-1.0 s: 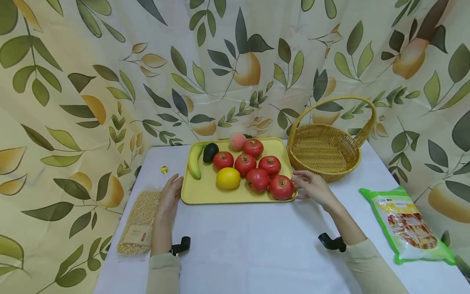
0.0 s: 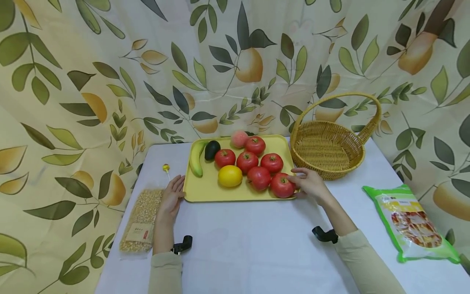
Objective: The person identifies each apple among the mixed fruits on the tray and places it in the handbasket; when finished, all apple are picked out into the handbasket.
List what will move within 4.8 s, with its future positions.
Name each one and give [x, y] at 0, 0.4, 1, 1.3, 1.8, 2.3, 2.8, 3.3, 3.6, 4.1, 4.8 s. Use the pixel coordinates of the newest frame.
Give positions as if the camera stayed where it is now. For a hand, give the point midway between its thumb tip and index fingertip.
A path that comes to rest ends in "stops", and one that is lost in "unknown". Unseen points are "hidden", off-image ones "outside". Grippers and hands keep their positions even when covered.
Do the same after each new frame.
red apple: [282, 186] [283, 186] [285, 185] [287, 183] [289, 178] [296, 168] [304, 160] [308, 154] [312, 149] [314, 144] [313, 140]
right hand: [297, 174] [297, 175] [301, 174] [303, 171] [304, 167] [312, 158] [321, 150] [325, 143] [328, 140] [331, 135] [329, 132]

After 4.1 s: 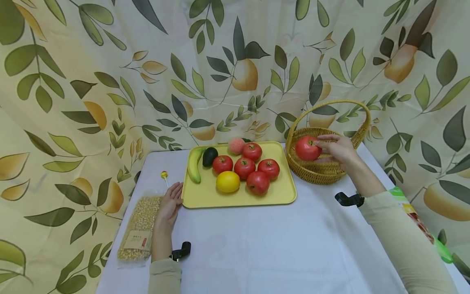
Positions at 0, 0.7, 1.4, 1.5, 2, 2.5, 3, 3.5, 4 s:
right hand: [325, 139] [322, 137] [318, 139] [318, 139] [315, 142] [317, 141] [325, 131] [324, 130] [317, 135]

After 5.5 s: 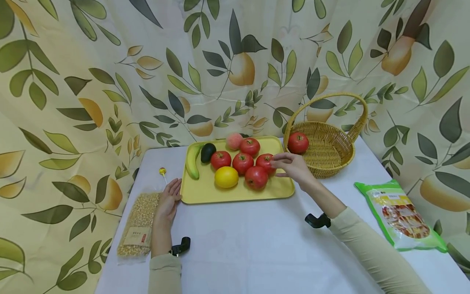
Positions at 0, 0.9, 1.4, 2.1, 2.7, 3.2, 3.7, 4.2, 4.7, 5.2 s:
red apple: [256, 178] [256, 178] [254, 179] [256, 180] [261, 171] [266, 166] [272, 163] [281, 156] [289, 150] [296, 145]
right hand: [281, 160] [269, 171] [266, 173] [268, 171] [276, 163] [281, 159] [287, 155] [297, 148] [306, 142] [313, 137]

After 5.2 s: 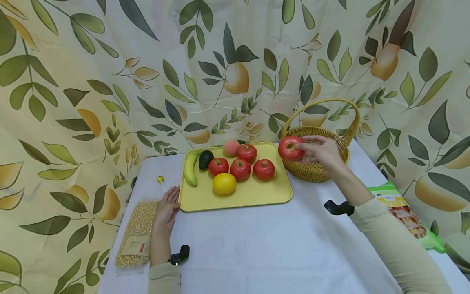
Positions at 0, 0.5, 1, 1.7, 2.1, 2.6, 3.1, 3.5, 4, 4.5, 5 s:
red apple: [292, 149] [297, 145] [303, 139] [307, 137] [310, 137] [312, 138] [311, 137] [310, 137] [308, 138] stops
right hand: [307, 141] [313, 136] [318, 133] [323, 130] [325, 131] [328, 132] [330, 132] [328, 133] [326, 133] [317, 136] [326, 135]

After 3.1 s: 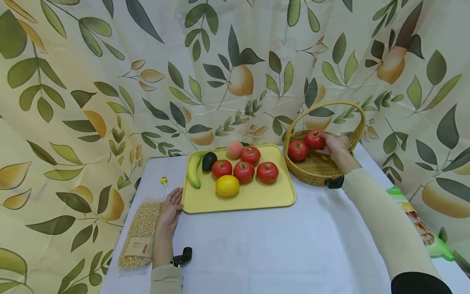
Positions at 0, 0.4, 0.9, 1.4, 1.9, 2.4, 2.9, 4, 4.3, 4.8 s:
right hand: [334, 135] [333, 136] [330, 136] [322, 139] [331, 138] [331, 133] [319, 136] [289, 153] [285, 156] [282, 160]

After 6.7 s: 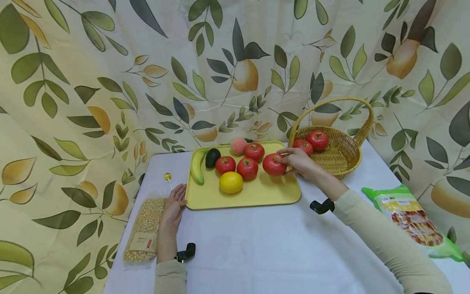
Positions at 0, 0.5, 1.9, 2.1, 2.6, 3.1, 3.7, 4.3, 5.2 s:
red apple: [275, 165] [279, 161] [301, 154] [304, 154] [309, 154] [309, 155] [307, 156] stops
right hand: [287, 156] [291, 152] [314, 146] [318, 145] [323, 145] [323, 146] [319, 147] [318, 150] [322, 147]

